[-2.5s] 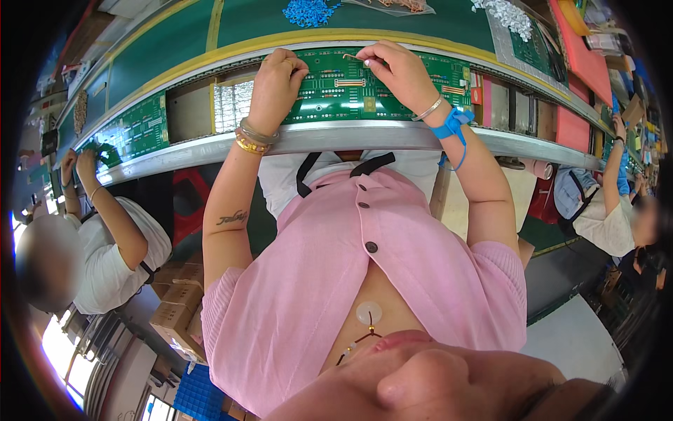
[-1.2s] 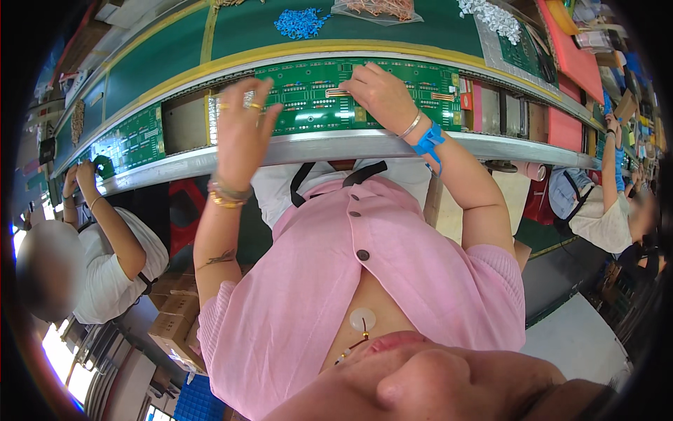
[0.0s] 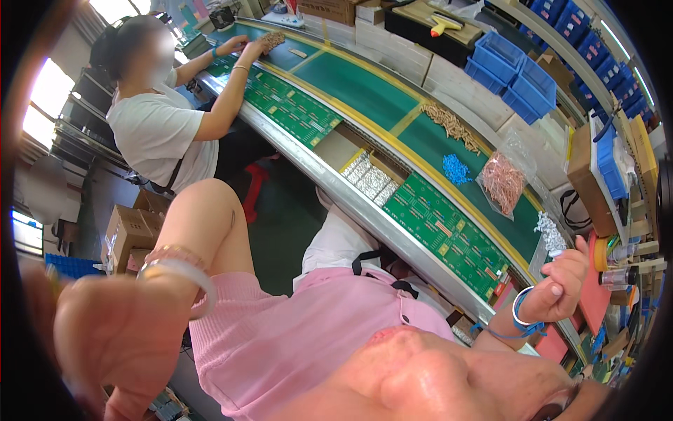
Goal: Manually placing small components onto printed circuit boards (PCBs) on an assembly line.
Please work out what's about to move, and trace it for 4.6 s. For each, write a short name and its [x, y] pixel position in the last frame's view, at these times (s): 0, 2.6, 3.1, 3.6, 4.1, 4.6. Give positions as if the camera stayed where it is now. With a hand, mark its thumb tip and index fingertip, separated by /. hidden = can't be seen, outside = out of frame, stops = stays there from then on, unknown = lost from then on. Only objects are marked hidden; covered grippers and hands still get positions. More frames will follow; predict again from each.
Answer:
small white connector: hidden hidden [536, 231] [499, 238] [494, 236] [493, 236]
right hand: [559, 290]/[553, 272] [584, 235]/[591, 226] [533, 231]/[535, 231] [499, 238]/[502, 236] [493, 237]/[496, 232] [491, 238]/[495, 232]

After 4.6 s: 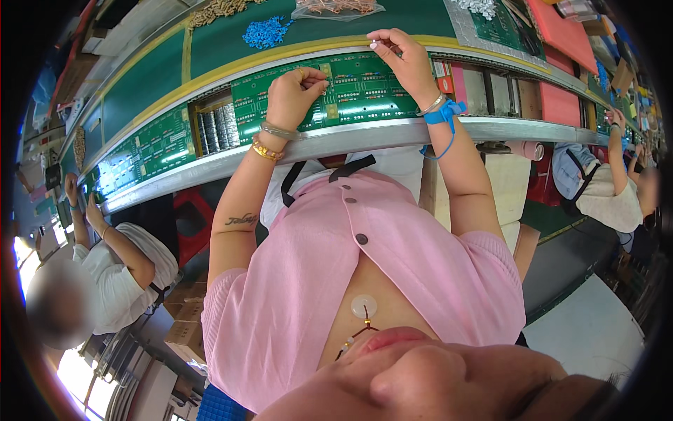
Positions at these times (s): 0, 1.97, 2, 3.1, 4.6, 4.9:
green circuit board: [165, 142] [202, 125] [202, 123] [279, 101] stops
small white connector: [373, 45] [326, 80] stops
left hand: [326, 85]/[323, 79] [224, 147]/[195, 130] [227, 146]/[197, 129] [266, 49]/[266, 45] [290, 83]/[288, 77] [288, 85]/[285, 81]
right hand: [374, 48]/[372, 38] [346, 29]/[344, 24] [341, 24]/[340, 19] [333, 53]/[328, 48] [328, 8]/[332, 9] [332, 13]/[333, 11]

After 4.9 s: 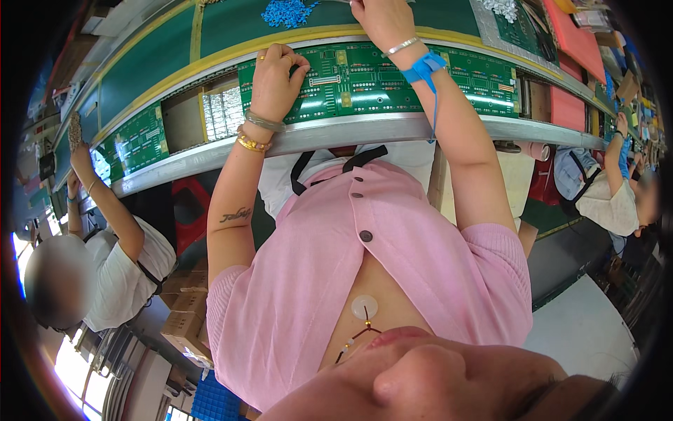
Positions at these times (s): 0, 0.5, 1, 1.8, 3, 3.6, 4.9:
thin copper jumper wire: [343, 2] [329, 65] [320, 81] [325, 81] stops
left hand: [306, 69]/[304, 65] [296, 55]/[292, 50] [274, 22]/[268, 19] [269, 55]/[267, 51] [277, 58]/[273, 55] [263, 21]/[257, 17] [251, 78]/[250, 77]
right hand: outside [347, 67]/[342, 60] [342, 85]/[329, 80] [365, 76]/[345, 62] [383, 1]/[386, 0] [360, 27]/[360, 25] [359, 75]/[337, 64]

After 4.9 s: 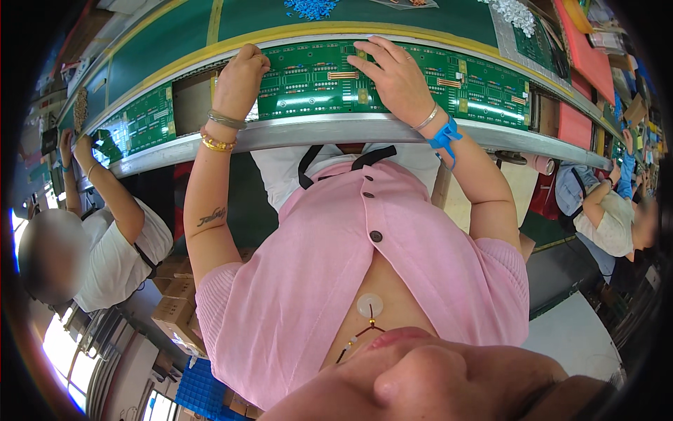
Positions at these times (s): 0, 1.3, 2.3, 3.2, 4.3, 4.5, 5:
small white connector: hidden hidden [427, 15] [359, 68] [403, 67] [401, 70] [430, 67]
left hand: [267, 66]/[266, 64] outside [354, 67]/[351, 61] [245, 80]/[243, 82] [297, 100]/[292, 98] [303, 100]/[299, 98] [288, 99]/[289, 95]
right hand: [376, 73]/[356, 60] outside/[483, 6] [434, 15]/[436, 13] [359, 73]/[355, 69] [411, 69]/[409, 63] [408, 73]/[407, 68] [383, 82]/[385, 79]

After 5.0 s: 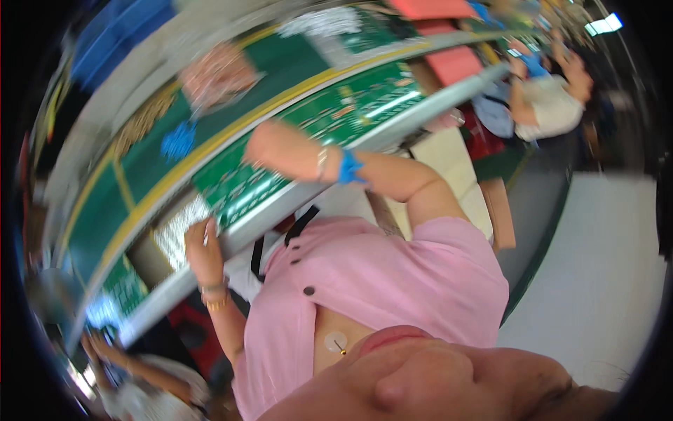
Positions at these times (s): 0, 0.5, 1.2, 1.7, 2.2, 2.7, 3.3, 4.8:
green circuit board: [123, 286] [123, 286] [134, 287] [132, 279] [176, 233] [220, 194] [233, 187] [233, 187]
green circuit board: hidden hidden [114, 327] [112, 318] [134, 288] [161, 251] stops
small white connector: [324, 109] [380, 74] stops
left hand: [210, 226]/[210, 222] [243, 191]/[247, 194] [122, 272]/[111, 293] [121, 285]/[117, 304] [173, 253]/[151, 263] [217, 247]/[185, 236] [228, 241]/[203, 225] [185, 175]/[186, 166]
right hand: [263, 169]/[263, 166] [266, 208]/[257, 208] [298, 69]/[290, 60] [264, 46]/[274, 39] [279, 35]/[285, 24] [296, 33]/[293, 31] [247, 88]/[249, 85] [257, 175]/[257, 173]

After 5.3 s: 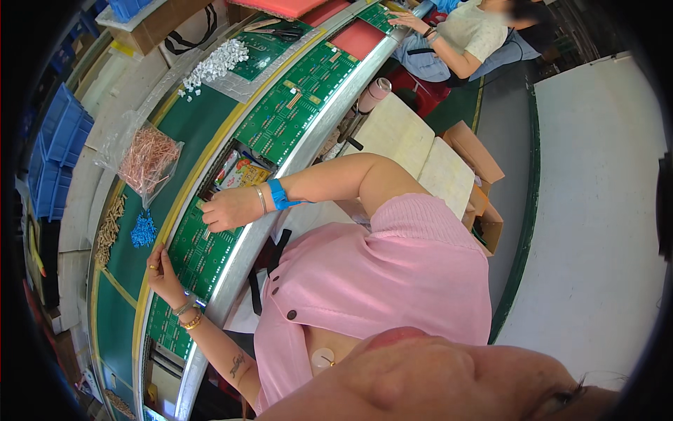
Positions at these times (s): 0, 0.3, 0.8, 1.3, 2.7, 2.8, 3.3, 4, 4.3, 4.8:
thin copper jumper wire: hidden hidden hidden hidden [176, 167] [184, 192] [210, 228] stops
left hand: [163, 252]/[161, 244] [165, 253]/[163, 245] [185, 250]/[182, 245] [205, 251]/[202, 250] [202, 230]/[197, 227] [183, 233]/[177, 234] [152, 240]/[149, 240] [151, 244]/[146, 240] [183, 247]/[180, 245] [189, 245]/[186, 245]
right hand: [224, 228]/[222, 224] [226, 225]/[215, 228] [241, 193]/[215, 205] [175, 168]/[173, 165] [182, 154]/[178, 155] [195, 184]/[192, 182] [222, 216]/[216, 216] [206, 190]/[196, 195] [158, 173]/[161, 165] [172, 182]/[170, 180]

